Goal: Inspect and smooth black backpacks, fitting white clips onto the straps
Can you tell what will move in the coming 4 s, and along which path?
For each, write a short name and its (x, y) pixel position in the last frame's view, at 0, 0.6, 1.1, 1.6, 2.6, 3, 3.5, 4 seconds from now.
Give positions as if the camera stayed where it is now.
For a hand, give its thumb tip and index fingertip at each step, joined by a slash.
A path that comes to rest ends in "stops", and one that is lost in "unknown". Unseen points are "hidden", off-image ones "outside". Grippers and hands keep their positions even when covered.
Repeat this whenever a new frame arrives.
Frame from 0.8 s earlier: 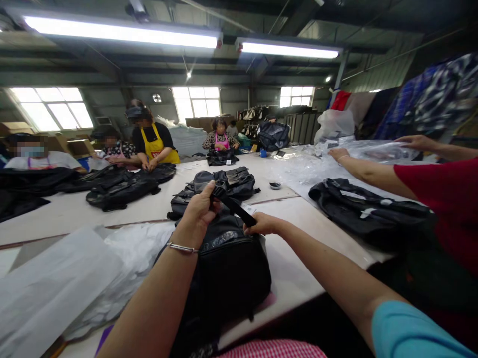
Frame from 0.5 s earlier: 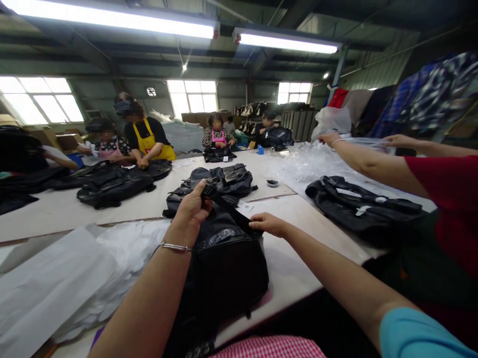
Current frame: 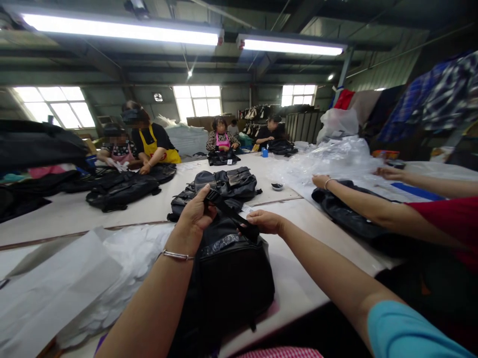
black backpack: (224, 271) (222, 274) (211, 279) (199, 288) (180, 301) (188, 302) (196, 293) (191, 300)
left hand: (211, 186)/(208, 192) (212, 187)/(209, 194) (204, 214)/(198, 221) (187, 267)/(182, 268) (168, 230)/(169, 237) (174, 210)/(182, 221) (184, 201)/(183, 215) (179, 200)/(178, 209)
right hand: (248, 222)/(245, 227) (247, 230)/(251, 236) (252, 230)/(257, 236) (265, 221)/(265, 216) (175, 207)/(172, 217) (176, 223)/(181, 228) (189, 224)/(198, 223) (165, 238)/(185, 243)

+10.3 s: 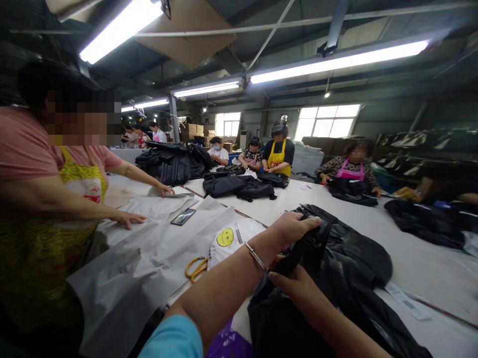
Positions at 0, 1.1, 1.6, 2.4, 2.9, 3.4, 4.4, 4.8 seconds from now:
black backpack: (321, 313) outside (342, 355) (343, 357) (343, 355) (347, 356) (342, 346) (337, 342)
left hand: (321, 221)/(319, 234) (286, 273)/(290, 273) (281, 263)/(279, 264) (277, 253)/(276, 260) (291, 255)/(291, 261) (314, 256)/(313, 246) (276, 255)/(277, 258) (274, 255)/(271, 256)
right hand: (269, 271)/(265, 260) (315, 208)/(305, 210) unknown

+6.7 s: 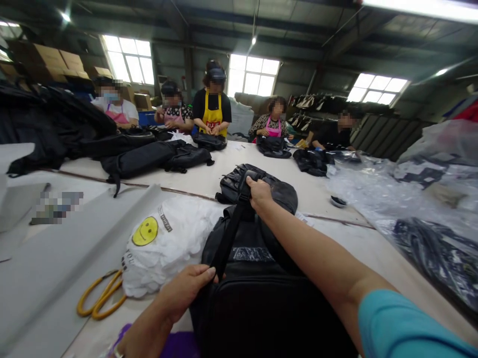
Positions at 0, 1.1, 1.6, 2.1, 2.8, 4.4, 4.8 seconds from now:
black backpack: (261, 288) (283, 302) (295, 313) (278, 300) (281, 303) (279, 280) (277, 293)
left hand: (220, 268)/(217, 285) (241, 264)/(233, 272) unknown
right hand: (246, 175)/(249, 178) (310, 261)/(309, 259) (425, 263)/(380, 241) (371, 312)/(363, 323) (353, 280)/(335, 267) (313, 234)/(300, 231) (309, 231)/(302, 234)

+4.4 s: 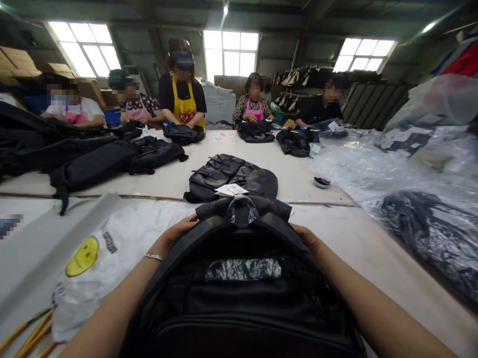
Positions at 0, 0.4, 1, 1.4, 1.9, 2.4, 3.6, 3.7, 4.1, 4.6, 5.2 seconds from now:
black backpack: (243, 293) (245, 305) (241, 338) outside outside outside (245, 318) (246, 318) (250, 333) outside outside
white plastic clip: hidden hidden hidden hidden hidden hidden hidden hidden (167, 218) (290, 299) (328, 292)
right hand: (284, 231)/(271, 228) (282, 227)/(275, 230) (386, 340)/(374, 331) (410, 303)/(356, 254) (336, 315)/(303, 266) (319, 296)/(309, 282) (265, 278)/(260, 277) (267, 279)/(261, 279) (272, 281)/(266, 279) (298, 299)/(287, 291) (334, 316)/(323, 309)

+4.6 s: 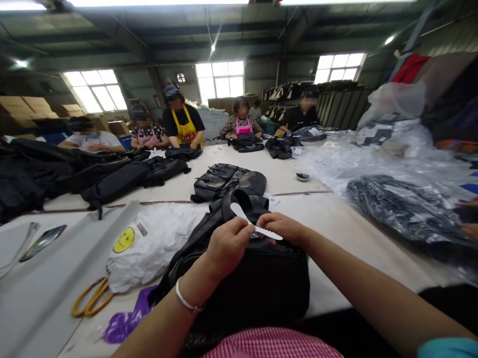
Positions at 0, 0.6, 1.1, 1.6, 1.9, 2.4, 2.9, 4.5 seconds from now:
black backpack: (239, 268) (245, 267) (244, 268) (241, 260) (248, 260) (256, 243) (258, 236) (235, 250)
white plastic clip: (254, 225) (270, 214) (270, 216) (306, 210) (296, 231) (315, 229) (311, 222) (292, 247)
left hand: (249, 233)/(255, 231) (229, 203)/(231, 203) (248, 221)/(256, 220) (272, 242)/(274, 241) (286, 238)/(280, 241) (284, 234)/(300, 242) (263, 218)/(278, 217) (270, 234)/(281, 242)
right hand: (263, 231)/(257, 230) (269, 221)/(270, 226) (273, 226)/(272, 228) (299, 221)/(298, 218) (299, 248)/(309, 263) (317, 255)/(326, 263) (314, 246)/(305, 241) (292, 270)/(299, 284)

